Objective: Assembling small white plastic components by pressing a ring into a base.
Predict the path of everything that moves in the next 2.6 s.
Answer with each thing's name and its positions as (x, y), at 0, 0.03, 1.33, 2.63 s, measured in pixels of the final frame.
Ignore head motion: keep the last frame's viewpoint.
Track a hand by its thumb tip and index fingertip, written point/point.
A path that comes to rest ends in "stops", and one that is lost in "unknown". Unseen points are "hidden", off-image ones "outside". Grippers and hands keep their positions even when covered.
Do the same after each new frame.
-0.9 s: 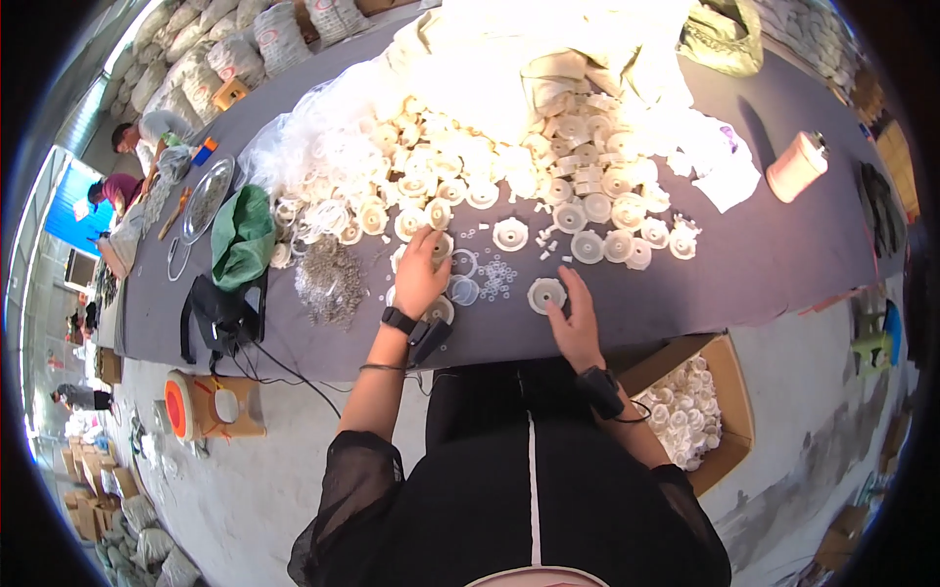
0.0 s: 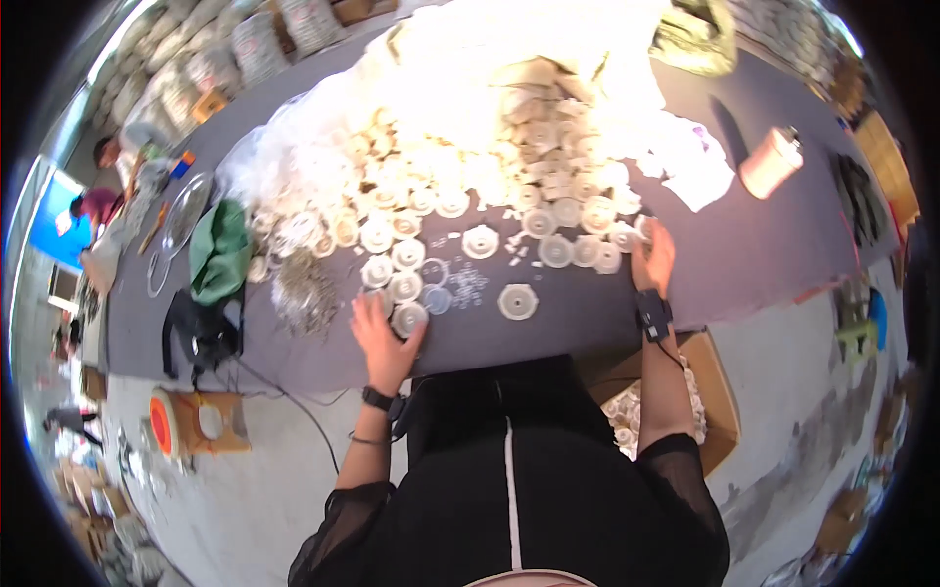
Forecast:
left hand: (414, 322)/(378, 293) (420, 321)/(382, 292) (349, 273)/(341, 263) (322, 267)/(308, 248)
right hand: (639, 243)/(649, 221) (642, 244)/(652, 222) (615, 201)/(625, 212) (727, 349)/(728, 343)

